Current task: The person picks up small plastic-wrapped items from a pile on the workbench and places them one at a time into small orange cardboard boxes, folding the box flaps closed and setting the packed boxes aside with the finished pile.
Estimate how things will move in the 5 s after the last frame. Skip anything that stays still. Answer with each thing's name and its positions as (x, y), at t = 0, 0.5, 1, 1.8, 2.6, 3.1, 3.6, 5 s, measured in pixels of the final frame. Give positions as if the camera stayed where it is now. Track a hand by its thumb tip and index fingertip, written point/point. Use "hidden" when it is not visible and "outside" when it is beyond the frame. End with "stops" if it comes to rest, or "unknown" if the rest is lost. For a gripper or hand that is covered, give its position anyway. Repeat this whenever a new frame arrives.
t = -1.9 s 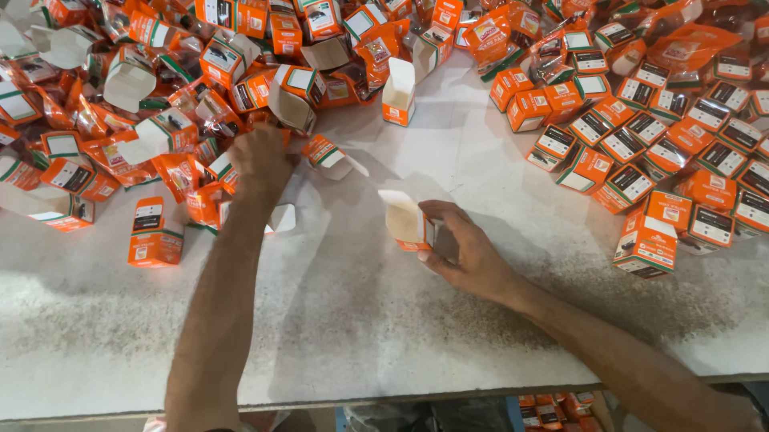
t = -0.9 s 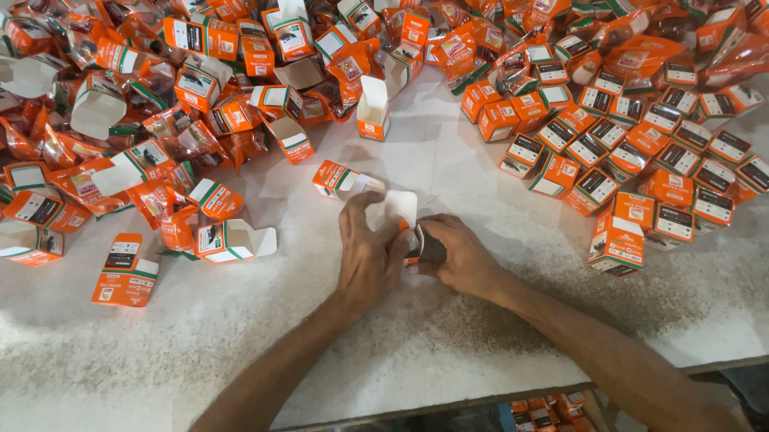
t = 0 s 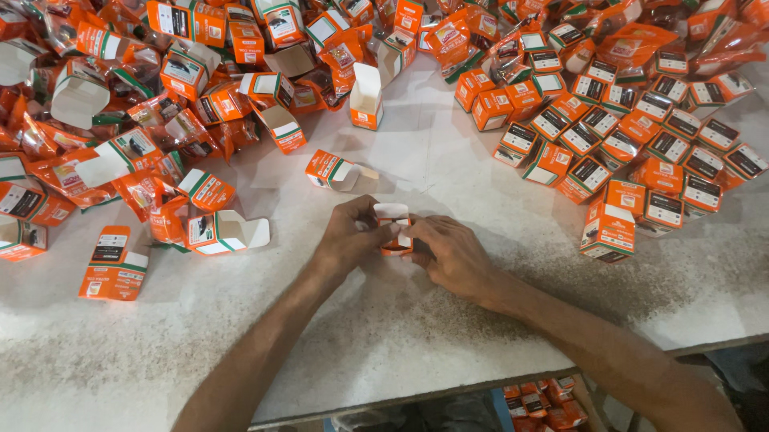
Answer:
small orange cardboard box: (395, 233) (399, 236) (417, 209) (475, 140) stops
small orange cardboard box: (330, 170) (330, 170) (330, 170) (416, 193) (399, 222) (398, 227) (397, 225) (409, 233)
orange plastic-wrapped item: hidden hidden hidden (325, 90) (336, 160) (399, 224) (398, 227) hidden
left hand: (399, 226)/(391, 213) (399, 252)/(395, 235) (368, 251)/(393, 218) (335, 109)/(331, 65) (346, 178)/(331, 155) (391, 233)/(396, 213) (396, 220)/(387, 217) (380, 254)/(404, 237)
right hand: (407, 258)/(408, 232) (408, 259)/(420, 229) (424, 227)/(426, 200) (418, 218)/(429, 168) (403, 246)/(408, 209) (399, 258)/(402, 217) (402, 253)/(403, 214) (421, 250)/(416, 231)

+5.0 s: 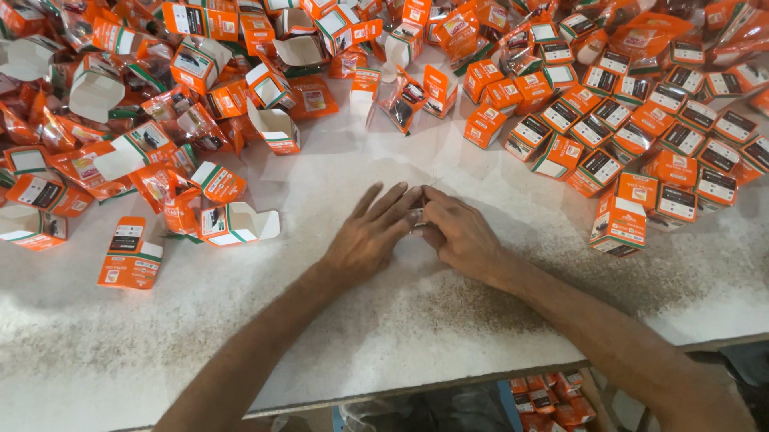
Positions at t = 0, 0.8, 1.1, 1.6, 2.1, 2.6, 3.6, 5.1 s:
small orange cardboard box: (416, 216) (496, 158) stops
small orange cardboard box: (278, 131) (430, 191) (423, 199) (407, 208) (403, 212) (404, 215) (409, 218) (461, 149)
small orange cardboard box: hidden hidden (309, 148) (309, 148) (309, 148) (309, 148) (309, 148) (402, 226)
orange plastic-wrapped item: (404, 102) (413, 92) (388, 153) (410, 208) (407, 214) hidden hidden hidden
left hand: (387, 236)/(411, 219) (415, 106)/(406, 70) (381, 171)/(377, 156) (405, 228)/(410, 209) (404, 208)/(406, 197) (394, 203)/(394, 204) (399, 243)/(410, 225) (329, 178)/(327, 149)
right hand: (428, 233)/(423, 213) (428, 211)/(434, 178) (427, 222)/(433, 182) (412, 240)/(414, 198) (409, 239)/(423, 195) (410, 239)/(412, 207) (415, 243)/(408, 190) (409, 258)/(409, 217)

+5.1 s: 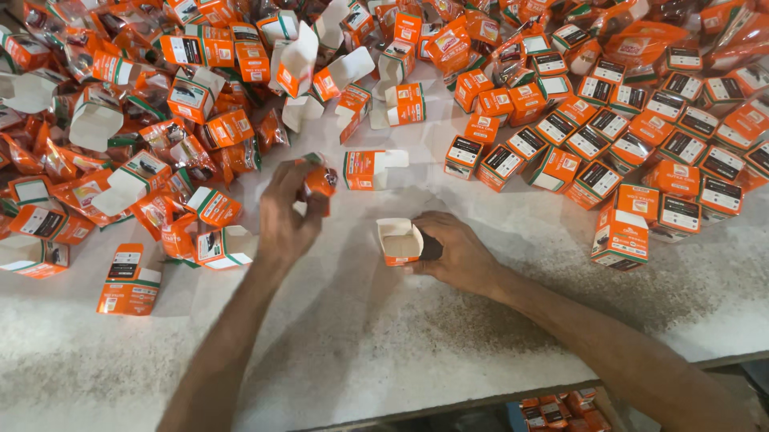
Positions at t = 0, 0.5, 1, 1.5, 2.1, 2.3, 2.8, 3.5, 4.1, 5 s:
small orange cardboard box: (367, 169) (367, 169) (367, 169) (367, 169) (367, 169) (367, 169) (367, 169) (409, 192) (399, 218) (393, 226)
orange plastic-wrapped item: (316, 184) (399, 245) (388, 245) (386, 240) hidden hidden hidden hidden hidden hidden
orange plastic-wrapped item: hidden hidden hidden hidden hidden hidden hidden hidden (321, 160) (398, 222)
left hand: (323, 196)/(320, 167) (394, 265)/(397, 236) (395, 240)/(383, 224) (382, 244)/(391, 232) (386, 267)/(392, 239) (391, 258)/(387, 242) (381, 276)/(393, 262) (398, 205)/(388, 177) (326, 177)/(320, 147) (401, 226)/(377, 199)
right hand: (409, 274)/(407, 232) (405, 272)/(402, 232) (401, 277)/(398, 233) (404, 270)/(396, 233) (402, 269)/(411, 236) (402, 268)/(414, 235) (396, 276)/(401, 224) (420, 222)/(441, 161) (418, 237)/(413, 198) (410, 250)/(406, 212)

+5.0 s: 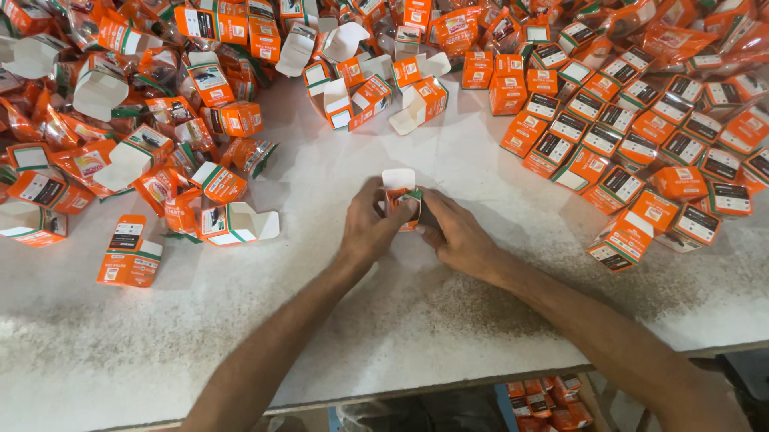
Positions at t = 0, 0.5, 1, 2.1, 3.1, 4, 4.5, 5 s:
small orange cardboard box: (402, 204) (406, 208) (407, 215) (491, 140) stops
small orange cardboard box: (233, 223) (233, 223) (233, 223) (315, 191) (428, 223) (408, 211) (406, 208) (415, 218)
orange plastic-wrapped item: (249, 156) (249, 156) (249, 156) (249, 156) (414, 211) (408, 210) hidden hidden
left hand: (410, 205)/(387, 178) (387, 195)/(399, 203) (408, 238)/(411, 210) (319, 211)/(304, 210) (396, 232)/(403, 227) (408, 213)/(408, 200) (396, 203)/(405, 201) (408, 234)/(414, 211)
right hand: (417, 229)/(415, 191) (424, 230)/(411, 202) (419, 230)/(427, 201) (383, 261)/(381, 196) (415, 244)/(413, 209) (412, 242)/(429, 191) (425, 240)/(415, 199) (422, 236)/(430, 210)

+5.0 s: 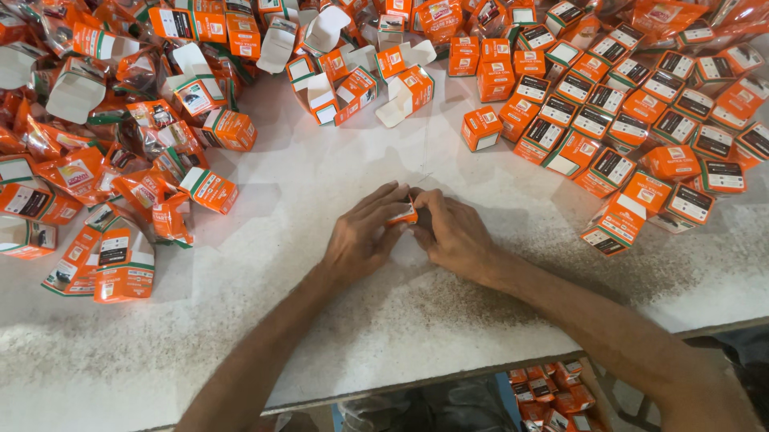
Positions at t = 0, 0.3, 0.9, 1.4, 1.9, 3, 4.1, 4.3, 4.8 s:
small orange cardboard box: (482, 128) (482, 128) (506, 105) stops
small orange cardboard box: (405, 212) (409, 212) (484, 132) stops
small orange cardboard box: (408, 94) (408, 94) (410, 92) (415, 185) (407, 191) (398, 198) (409, 205) (411, 210) (451, 132)
small orange cardboard box: hidden hidden hidden hidden (326, 144) (326, 144) (326, 144) (326, 144) (371, 161)
orange plastic-wrapped item: hidden hidden hidden hidden (275, 111) (396, 198) hidden hidden hidden
left hand: (399, 229)/(404, 205) (400, 226)/(402, 217) (406, 112)/(398, 93) (239, 120)/(227, 90) (287, 118)/(263, 94) (398, 191)/(394, 187) (399, 220)/(399, 208) (407, 235)/(403, 221) (373, 176)/(362, 154)
right hand: (415, 230)/(421, 203) (413, 231)/(418, 195) (477, 147)/(497, 110) (408, 205)/(415, 173) (409, 217)/(410, 176) (403, 229)/(413, 185) (406, 226)/(419, 192) (410, 229)/(407, 208) (406, 205)/(415, 154)

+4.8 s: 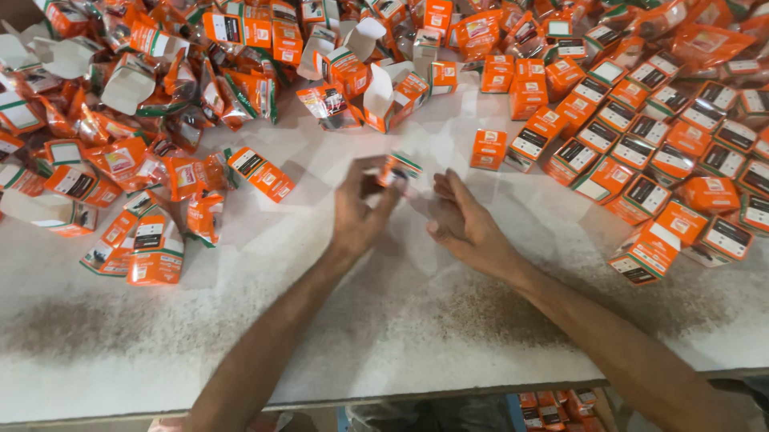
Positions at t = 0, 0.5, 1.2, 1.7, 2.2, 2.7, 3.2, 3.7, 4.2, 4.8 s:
small orange cardboard box: (399, 173) (415, 207) (432, 220) (428, 225) (412, 217) (410, 218) (410, 224) (415, 226) (416, 234) (564, 76)
small orange cardboard box: hidden hidden (351, 161) (351, 161) (351, 161) (351, 161) (351, 161) (351, 161) (351, 161) (426, 201)
orange plastic-wrapped item: (196, 175) (186, 172) (421, 208) (421, 223) (417, 226) (415, 221) hidden hidden hidden hidden
left hand: (400, 189)/(390, 166) (230, 180)/(220, 142) (412, 236)/(420, 211) (418, 245)/(420, 218) (415, 225)/(412, 211) (401, 212)/(394, 203) (401, 216)/(403, 214) (411, 238)/(410, 218) (402, 254)/(412, 240) (363, 195)/(359, 143)
right hand: (431, 220)/(444, 169) (409, 240)/(424, 186) (421, 250)/(423, 216) (422, 246)/(427, 202) (418, 253)/(426, 207) (416, 250)/(430, 200) (419, 250)/(419, 221) (422, 246)/(434, 217) (427, 252)/(422, 238) (421, 229)/(428, 185)

